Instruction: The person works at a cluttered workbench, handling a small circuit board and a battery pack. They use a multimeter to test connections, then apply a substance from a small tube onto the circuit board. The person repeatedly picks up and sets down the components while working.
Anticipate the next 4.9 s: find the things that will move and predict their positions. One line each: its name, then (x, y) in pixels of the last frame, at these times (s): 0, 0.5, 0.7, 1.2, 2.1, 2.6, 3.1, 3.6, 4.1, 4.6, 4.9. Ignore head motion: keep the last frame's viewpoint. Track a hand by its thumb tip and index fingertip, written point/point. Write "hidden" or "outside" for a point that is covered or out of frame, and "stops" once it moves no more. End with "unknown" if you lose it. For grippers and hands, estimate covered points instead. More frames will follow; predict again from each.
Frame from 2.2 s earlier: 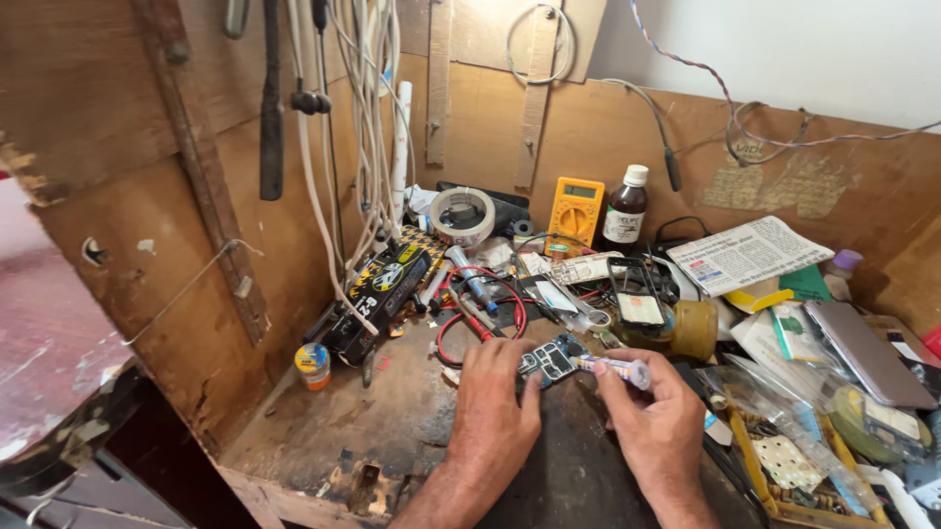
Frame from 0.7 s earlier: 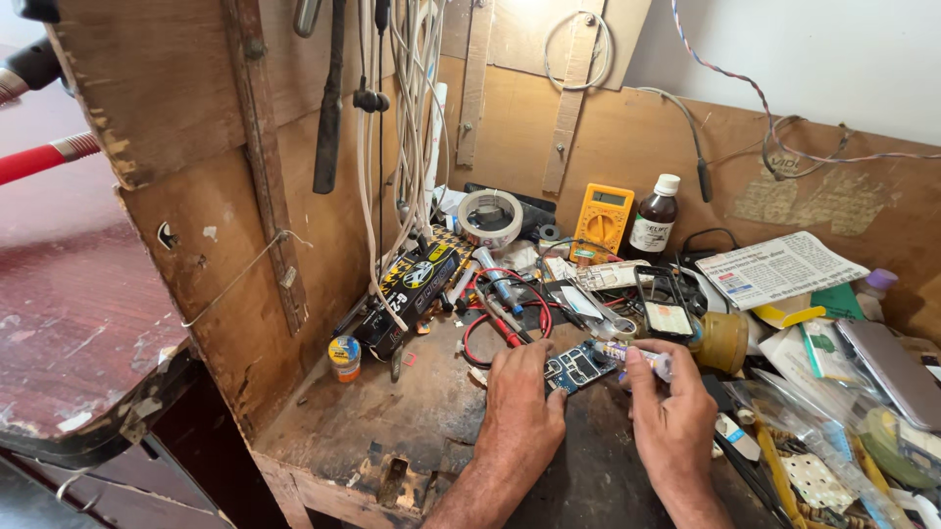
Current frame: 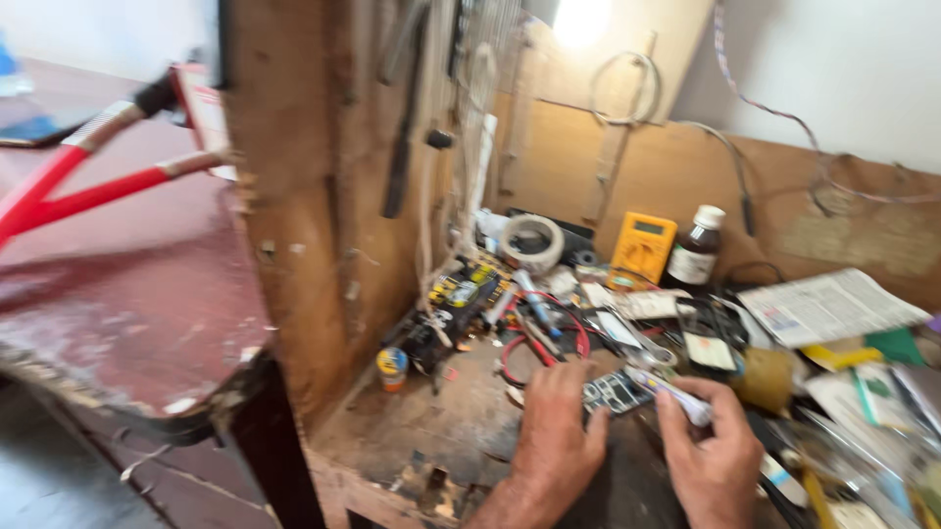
long black and yellow B-21 box: (448, 312) (474, 285) (482, 294) (517, 297) (526, 328) (530, 338) stops
left hand: (603, 409)/(589, 362) (476, 325)/(462, 294) (476, 314)/(465, 291) (504, 288)/(468, 277) (509, 300)/(471, 289) (517, 312)/(479, 295) (484, 315)/(461, 285) (444, 277)/(445, 268) (446, 272)/(453, 257) (451, 259)/(447, 249) (453, 251)/(449, 242)

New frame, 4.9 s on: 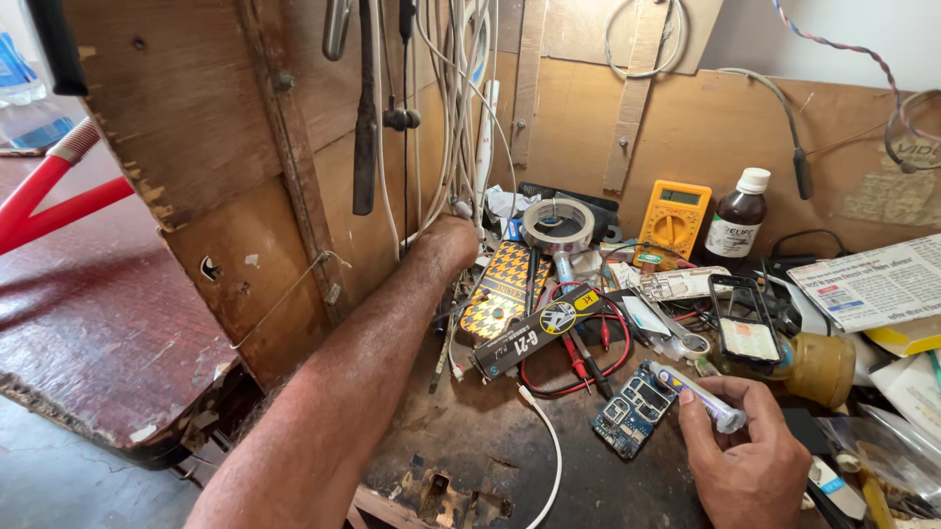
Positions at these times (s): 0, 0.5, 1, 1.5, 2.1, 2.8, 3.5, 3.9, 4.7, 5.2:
left hand: (463, 237)/(459, 227) (466, 236)/(464, 229) (464, 233)/(464, 228) (457, 247)/(457, 243) (452, 264)/(458, 255) (453, 259)/(460, 249) (457, 257)/(455, 246) (456, 259)/(459, 247) (455, 271)/(453, 260) (453, 273)/(446, 248)

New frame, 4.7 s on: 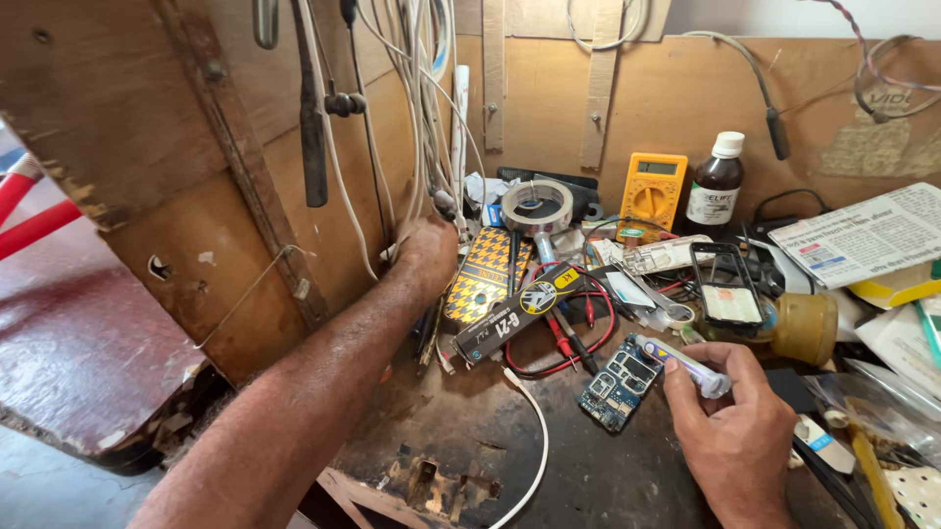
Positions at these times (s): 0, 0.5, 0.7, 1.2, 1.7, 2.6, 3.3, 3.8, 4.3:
flux syringe tube with purple label: (685, 367) (684, 367) (684, 367) (693, 373) (696, 365) (666, 305) (666, 305) (574, 262) (600, 323)
small syringe needle tip: hidden hidden hidden hidden (579, 315) (687, 344) (726, 340) (691, 339) (671, 345)
left hand: (439, 260)/(436, 249) (439, 262)/(430, 238) (448, 256)/(445, 245) (488, 295)/(487, 294) (571, 318)/(580, 316) (679, 344)/(673, 350) (661, 360)/(653, 342) (579, 287)/(568, 259) (597, 334)/(610, 308)
right hand: (673, 362)/(691, 356) (673, 361)/(690, 355) (674, 361)/(690, 355) (681, 363)/(697, 356) (686, 364)/(701, 353) (699, 366)/(701, 348) (746, 354)/(738, 340) (704, 367)/(702, 349) (684, 357)/(683, 344)

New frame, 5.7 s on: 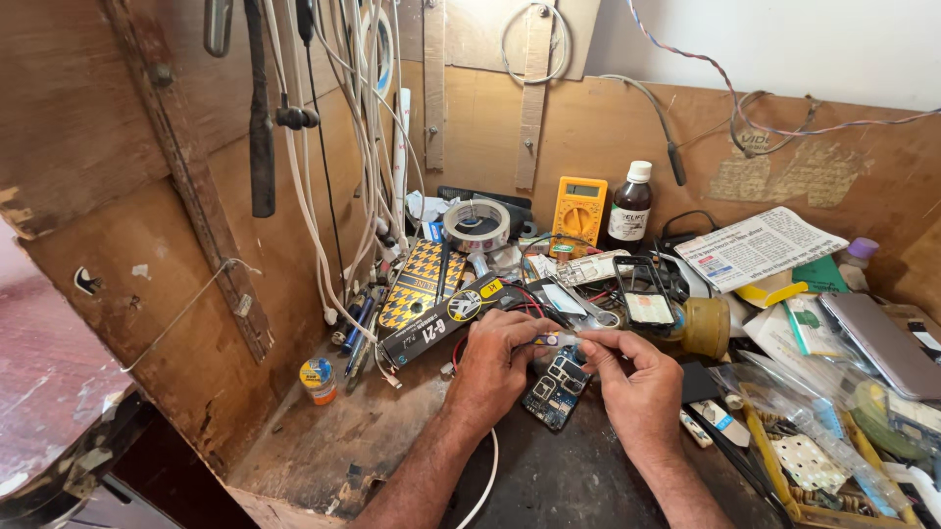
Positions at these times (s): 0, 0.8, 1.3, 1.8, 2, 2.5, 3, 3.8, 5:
small syringe needle tip: (576, 341) (574, 341) (577, 346) (577, 349) (575, 348) (583, 345) (574, 348) (582, 346) (605, 326)
right hand: (586, 344)/(583, 333) (585, 342)/(580, 334) (589, 350)/(588, 336) (587, 350)/(585, 338) (585, 348)/(581, 340) (590, 353)/(590, 334) (583, 348)/(585, 339) (591, 350)/(596, 340) (616, 339)/(622, 333)

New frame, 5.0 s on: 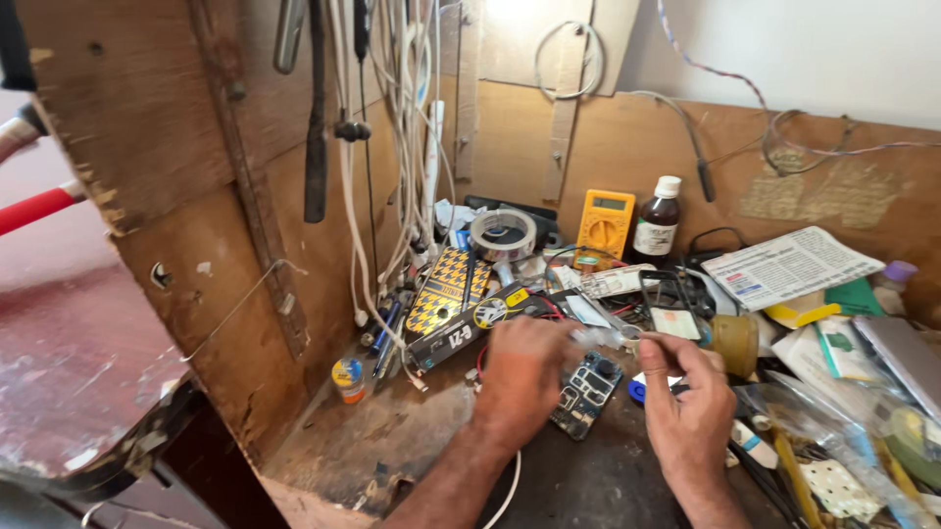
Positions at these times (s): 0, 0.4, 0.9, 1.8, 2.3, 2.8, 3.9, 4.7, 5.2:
flux syringe tube with purple label: (591, 338) (561, 319) (576, 367) (628, 359) (631, 357) (635, 359) (640, 357) (590, 353) (590, 364)
long black and yellow B-21 box: (468, 326) (468, 326) (468, 326) (502, 307) (490, 270) (570, 262) (564, 283) stops
white plastic syringe plunger: hidden hidden hidden hidden hidden hidden (502, 255) (626, 345) (634, 392)
left hand: (562, 349)/(572, 324) (566, 331)/(556, 317) (573, 333)/(569, 350) (526, 327)/(501, 288) (485, 306)/(464, 288) (573, 288)/(553, 278) (497, 265)/(488, 263) (586, 328)/(609, 350) (576, 338)/(610, 365)
right hand: (646, 350)/(652, 345) (653, 352)/(662, 347) (573, 404)/(593, 355) (608, 381)/(623, 350) (610, 372)/(627, 347) (614, 376)/(631, 348) (618, 370)/(637, 343) (634, 387)/(650, 344) (676, 403)/(676, 388)

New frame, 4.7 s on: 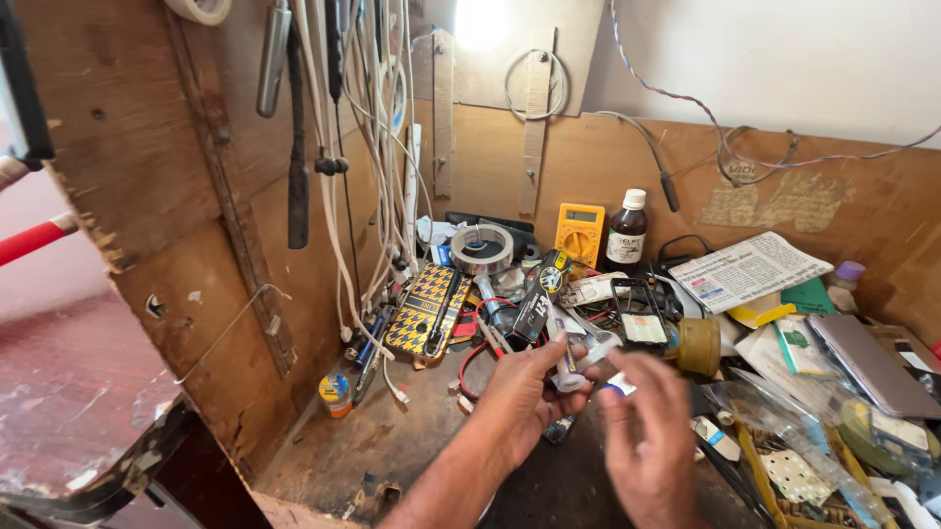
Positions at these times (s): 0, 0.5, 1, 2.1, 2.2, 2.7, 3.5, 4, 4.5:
flux syringe tube with purple label: (565, 360) (567, 370) (576, 371) (597, 377) (597, 374) (625, 401) (629, 402) stops
white plastic syringe plunger: (597, 351) (605, 395) (617, 399) (648, 421) (659, 426) (676, 422) (719, 436) (728, 437) (728, 427)
left hand: (560, 336)/(582, 356) (553, 346)/(585, 371) (567, 344)/(592, 357) (585, 352)/(615, 375) (585, 351)/(618, 376) (611, 380)/(638, 399) (620, 385)/(655, 402) stops
right hand: (603, 390)/(615, 349) (643, 403)/(643, 389) (641, 415)/(654, 403) (684, 402)/(641, 397) (711, 396)/(643, 383) (687, 404)/(647, 394) (660, 414)/(649, 403) (667, 413)/(653, 406) (668, 411)/(654, 403)

